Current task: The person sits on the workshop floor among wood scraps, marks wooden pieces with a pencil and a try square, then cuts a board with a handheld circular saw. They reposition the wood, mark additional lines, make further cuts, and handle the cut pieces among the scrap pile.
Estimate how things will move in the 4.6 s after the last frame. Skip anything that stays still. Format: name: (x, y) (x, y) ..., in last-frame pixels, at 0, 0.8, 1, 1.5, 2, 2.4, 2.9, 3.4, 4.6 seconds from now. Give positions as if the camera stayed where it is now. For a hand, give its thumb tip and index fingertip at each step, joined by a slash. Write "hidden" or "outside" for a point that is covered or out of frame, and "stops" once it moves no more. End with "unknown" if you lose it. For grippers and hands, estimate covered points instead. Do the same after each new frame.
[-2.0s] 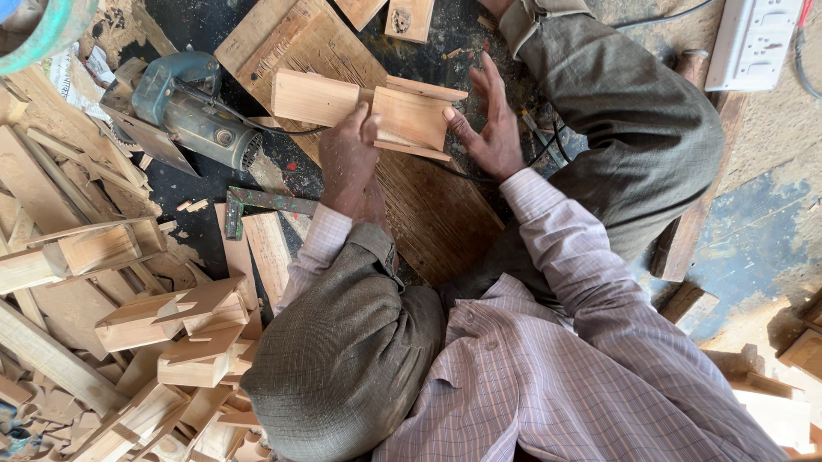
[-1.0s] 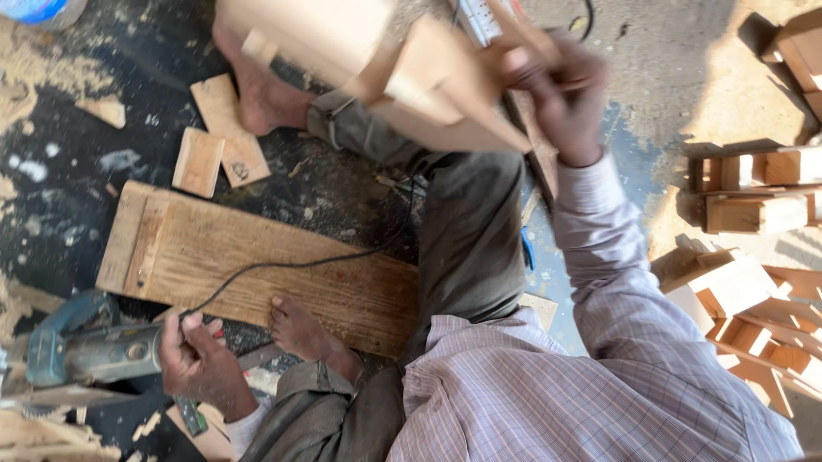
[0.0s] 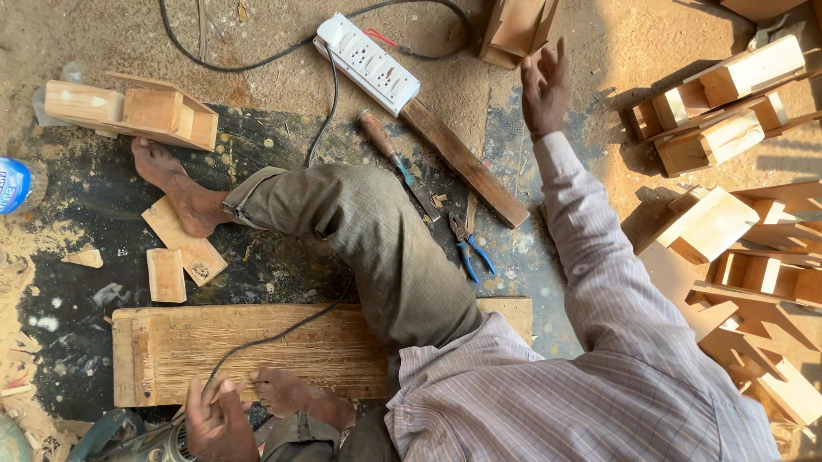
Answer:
wooden block assembly with notched brown panels: (694, 237) (694, 237) (694, 237) (694, 237) (694, 237) (689, 264) (671, 243) (411, 137) (100, 263)
left hand: (224, 389)/(195, 384) (368, 260)/(364, 247) (373, 251)/(371, 239) (382, 237)/(381, 227) (378, 239)/(379, 228) (358, 239)/(360, 228) (288, 306)/(290, 290) (256, 371)/(260, 349) (293, 440)/(277, 448)
right hand: (521, 45)/(572, 17) (487, 209)/(504, 172) (486, 211)/(504, 173) (569, 217)/(600, 199) (624, 263)/(678, 267) (677, 288)/(733, 311) (700, 269)/(697, 270) (490, 171)/(490, 176) (123, 267)/(137, 259)

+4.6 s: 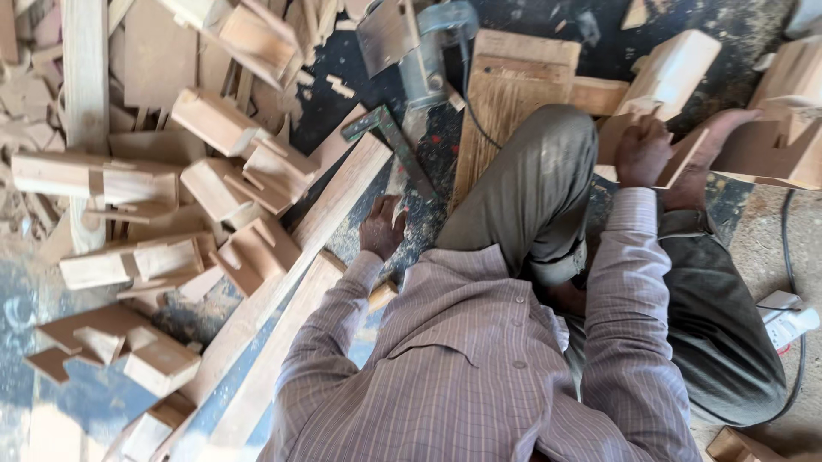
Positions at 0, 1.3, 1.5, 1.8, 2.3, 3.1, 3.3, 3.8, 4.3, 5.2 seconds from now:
wooden block assembly with notched brown panels: (658, 103) (648, 130) stops
shorter wooden plank: (274, 362) (274, 362) (274, 362) (274, 362) (300, 356) (315, 343) stops
wooden block assembly with slotted panels: (238, 225) (238, 225) (238, 225) (238, 225) (238, 225) (228, 234) (213, 234) (231, 235) stops
long pale wooden plank: (289, 263) (289, 263) (289, 263) (289, 263) (289, 263) (289, 263) (289, 263) (300, 267) (335, 245) (574, 229)
left hand: (404, 214)/(397, 197) (364, 282)/(328, 257) (347, 306)/(307, 277) (349, 311)/(313, 286) (364, 267)/(348, 253) (269, 268)/(272, 276) (240, 277)/(240, 286) (320, 282)/(278, 248) (332, 270)/(313, 257) (449, 281)/(437, 221)
right hand: (639, 115)/(639, 124) (611, 195)/(611, 188) (611, 196)/(610, 190) (612, 197)/(612, 189) (614, 201)/(613, 193) (612, 201)/(607, 197) (611, 201)/(606, 197) (612, 203)/(610, 199) (628, 208)/(625, 202) (561, 243)/(574, 222)

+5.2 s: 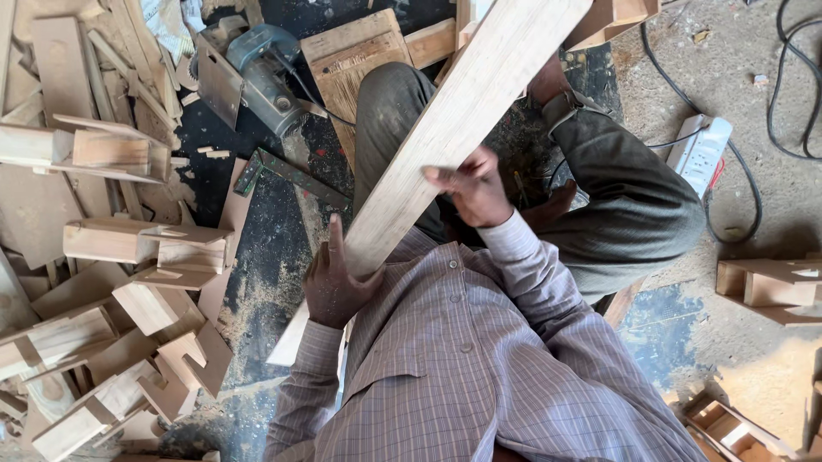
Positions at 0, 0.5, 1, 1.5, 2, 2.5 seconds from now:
long pale wooden plank: (430, 154) (456, 97) (436, 50) outside outside outside
left hand: (382, 264)/(333, 216) (396, 235)/(354, 174) (450, 77)/(406, 34) outside outside (529, 123)/(534, 79)
right hand: (431, 173)/(431, 148) (461, 108)/(459, 87) (403, 194)/(387, 155) (485, 169)/(484, 140) (554, 235)/(552, 221) (542, 242)/(536, 227)

